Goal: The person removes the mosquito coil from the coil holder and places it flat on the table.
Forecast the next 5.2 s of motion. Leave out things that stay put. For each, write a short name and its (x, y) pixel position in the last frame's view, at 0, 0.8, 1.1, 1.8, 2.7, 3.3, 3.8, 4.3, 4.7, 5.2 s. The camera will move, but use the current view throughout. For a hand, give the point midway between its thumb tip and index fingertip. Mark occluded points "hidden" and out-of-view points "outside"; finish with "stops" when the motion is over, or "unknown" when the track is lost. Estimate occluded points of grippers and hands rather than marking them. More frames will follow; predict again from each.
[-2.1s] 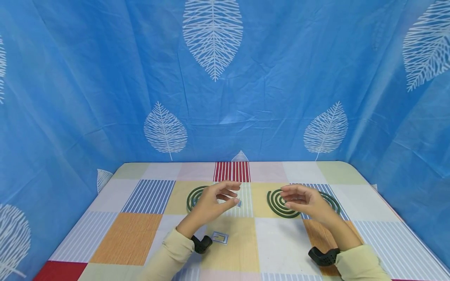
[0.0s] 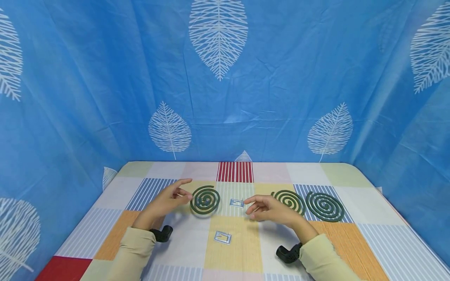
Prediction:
green spiral mosquito coil: (205, 200) (205, 200) (205, 200) (205, 200) (205, 199) (205, 194) (206, 193) (209, 192) (214, 192) (220, 195)
left hand: (193, 190) (191, 198) (193, 199) (195, 202) (194, 201) (195, 196) (197, 194) (200, 192) (204, 193) (210, 195)
right hand: (249, 211) (235, 211) (231, 211) (224, 204) (221, 201) (219, 197) (221, 196) (225, 194) (228, 194) (234, 196)

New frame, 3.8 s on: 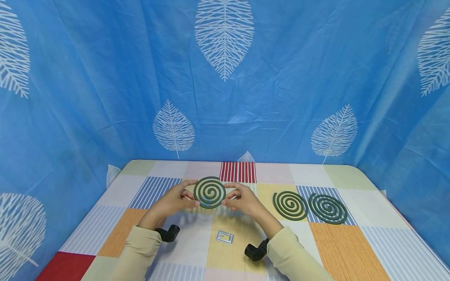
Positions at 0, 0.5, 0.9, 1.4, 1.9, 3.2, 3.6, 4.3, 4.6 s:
green spiral mosquito coil: (210, 192) (212, 191) (217, 192) (223, 195) (229, 197) (246, 204) (251, 207) (262, 211) (268, 214)
left hand: (200, 193) (204, 191) (208, 192) (213, 195) (220, 197) (238, 204) (243, 207) (253, 211) (258, 214)
right hand: (224, 195) (228, 194) (231, 194) (237, 195) (243, 199) (260, 204) (266, 206) (275, 209) (280, 211)

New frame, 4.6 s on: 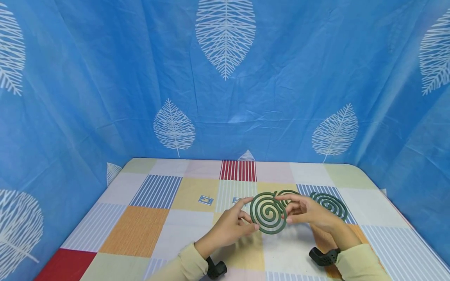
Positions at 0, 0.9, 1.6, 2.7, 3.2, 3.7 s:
green spiral mosquito coil: (269, 213) (285, 220) (296, 224) (300, 234) (302, 237) (304, 240)
left hand: (259, 213) (274, 218) (285, 219) (289, 230) (290, 234) (290, 239)
right hand: (281, 210) (298, 216) (310, 220) (313, 228) (314, 230) (313, 234)

